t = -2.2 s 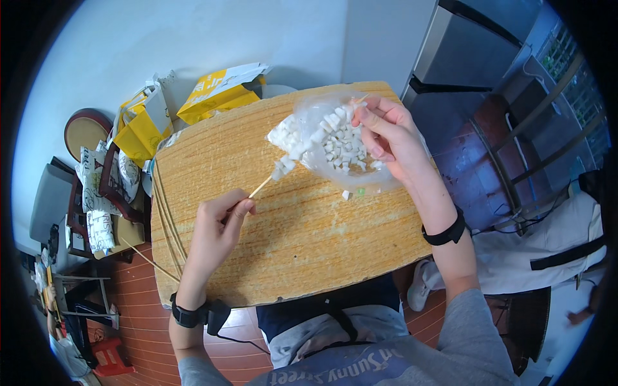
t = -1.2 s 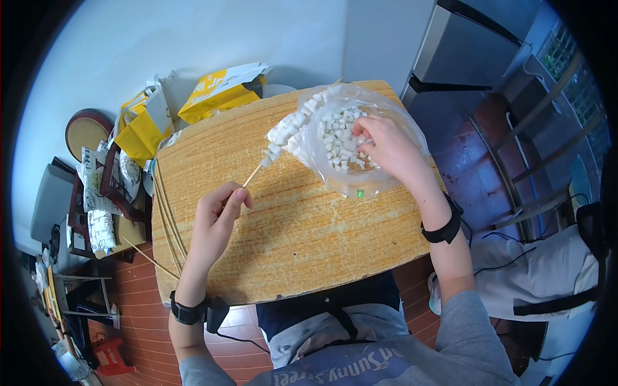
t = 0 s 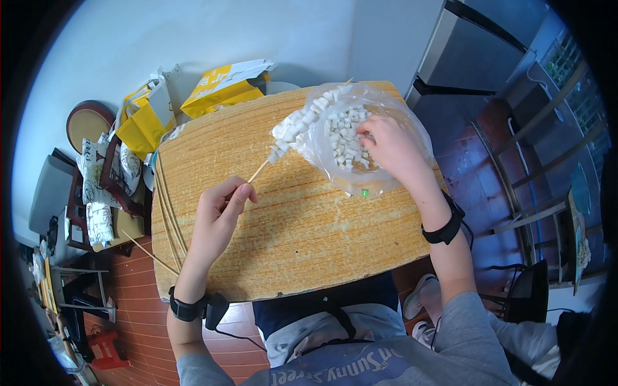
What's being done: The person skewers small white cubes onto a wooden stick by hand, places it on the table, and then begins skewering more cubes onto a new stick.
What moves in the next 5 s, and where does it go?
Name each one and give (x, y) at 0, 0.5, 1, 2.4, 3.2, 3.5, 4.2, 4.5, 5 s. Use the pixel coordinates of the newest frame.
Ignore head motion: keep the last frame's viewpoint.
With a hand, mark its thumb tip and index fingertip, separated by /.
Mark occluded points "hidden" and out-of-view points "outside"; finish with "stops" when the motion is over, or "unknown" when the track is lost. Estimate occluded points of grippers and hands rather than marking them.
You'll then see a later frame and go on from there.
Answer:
wooden skewer with white cubes: (283, 146) (283, 146) (293, 158) (293, 158) (294, 162) (295, 166) (300, 170) (298, 168) (293, 161)
left hand: (247, 185)/(253, 203) (249, 184)/(254, 202) (255, 192)/(256, 206) (255, 193)/(258, 207) (257, 195)/(260, 212) (257, 196)/(263, 222) (262, 204)/(265, 227) (263, 201)/(268, 219) (255, 194)/(259, 206)
right hand: (366, 138)/(364, 136) (369, 137)/(364, 133) (386, 88)/(378, 79) (383, 94)/(377, 87) (381, 97)/(377, 93) (380, 97)/(379, 90) (391, 93)/(382, 88) (393, 92)/(379, 92) (385, 94)/(376, 98)

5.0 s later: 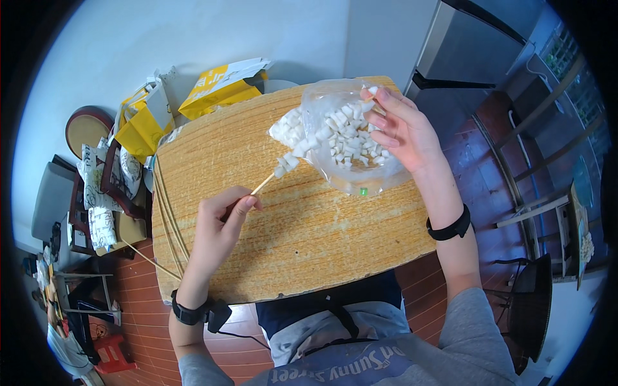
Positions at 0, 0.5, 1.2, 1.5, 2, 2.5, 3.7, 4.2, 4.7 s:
wooden skewer with white cubes: (290, 161) (292, 168) (293, 170) (290, 167) (290, 161) (272, 145) (259, 140) (271, 140) (280, 148)
small white cube: (373, 90) (372, 94) (373, 102) (368, 103) (364, 100) (335, 59) (309, 45) (323, 55) (344, 67)
left hand: (253, 195)/(258, 207) (254, 201)/(259, 226) (256, 203)/(262, 223) (254, 198)/(262, 215) (252, 193)/(258, 204) (242, 184)/(253, 199) (237, 182)/(246, 202) (244, 185)/(253, 203) (250, 188)/(259, 206)
right hand: (382, 90)/(373, 93) (380, 96)/(375, 96) (381, 104)/(377, 101) (377, 104)/(371, 104) (372, 101)/(367, 102) (382, 117)/(378, 116) (336, 138)/(328, 125) (339, 143)/(331, 125) (333, 145)/(333, 137)

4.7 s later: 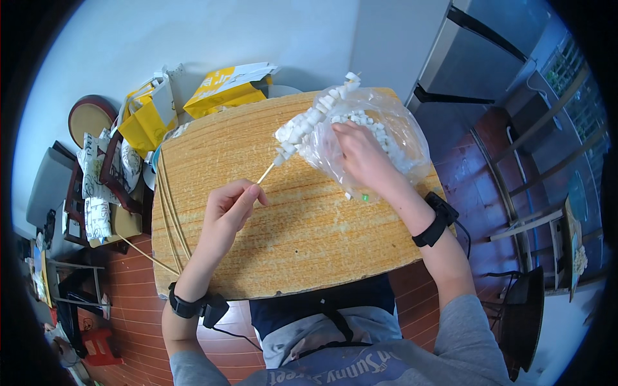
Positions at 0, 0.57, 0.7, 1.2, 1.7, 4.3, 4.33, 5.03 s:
wooden skewer with white cubes: (287, 150) (284, 149) (288, 151) (293, 156) (290, 153) (296, 163) stops
small white cube: (351, 77) (349, 73) (354, 80) (361, 87) (357, 83) (369, 100) stops
small white cube: hidden (364, 108) (372, 101) (370, 102) (366, 102) (383, 94) (383, 94) (379, 98)
left hand: (256, 186)/(263, 205) (253, 184)/(262, 203) (254, 186)/(263, 205) (259, 191)/(268, 209) (256, 188)/(265, 207) (262, 195)/(269, 212) stops
right hand: (335, 151)/(336, 144) (369, 106)/(362, 108) (379, 97)/(367, 98) (383, 95)/(368, 93) (366, 111)/(366, 96) (391, 96)/(380, 87) (391, 96)/(380, 87) (385, 100)/(377, 93)

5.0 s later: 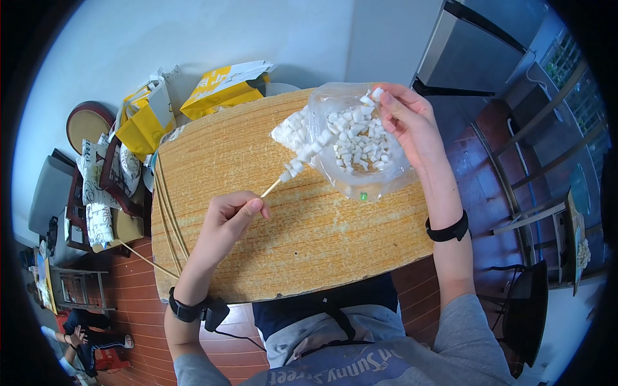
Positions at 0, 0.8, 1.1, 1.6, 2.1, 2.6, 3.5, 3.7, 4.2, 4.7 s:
wooden skewer with white cubes: (295, 166) (292, 164) (292, 165) (292, 164) (286, 152) (292, 159) (293, 160) (295, 163) (281, 151) (217, 123)
small white cube: (377, 94) (372, 98) (370, 100) (369, 100) (358, 82) (366, 95) (365, 92) (367, 98) hidden hidden
left hand: (260, 199)/(266, 217) (257, 199)/(259, 210) (257, 200)/(261, 211) (257, 197)/(261, 212) (252, 188)/(261, 206) (258, 194)/(264, 210) (257, 193)/(267, 213) (260, 195)/(268, 213) (235, 189)/(237, 196) (188, 143)/(190, 143)
right hand: (383, 95)/(374, 89) (378, 100)/(368, 97) (374, 102)/(367, 99) (374, 102)/(368, 101) (375, 95)/(364, 87) (367, 102)/(360, 100) (376, 97)/(362, 98) (373, 98)/(365, 99) (375, 93)/(362, 96) (377, 95)/(360, 93)

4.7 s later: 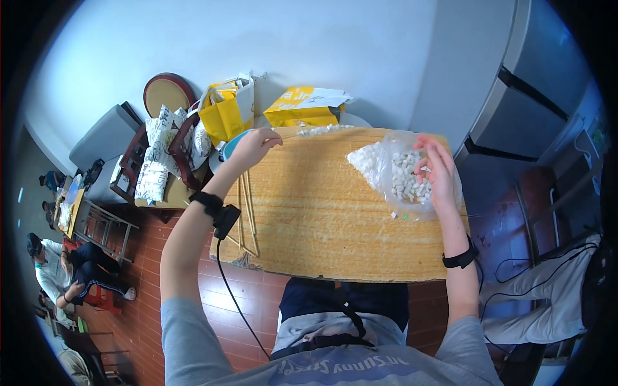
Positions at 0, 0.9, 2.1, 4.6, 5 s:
left hand: (277, 142)/(278, 142) (293, 135)/(296, 130) outside outside outside

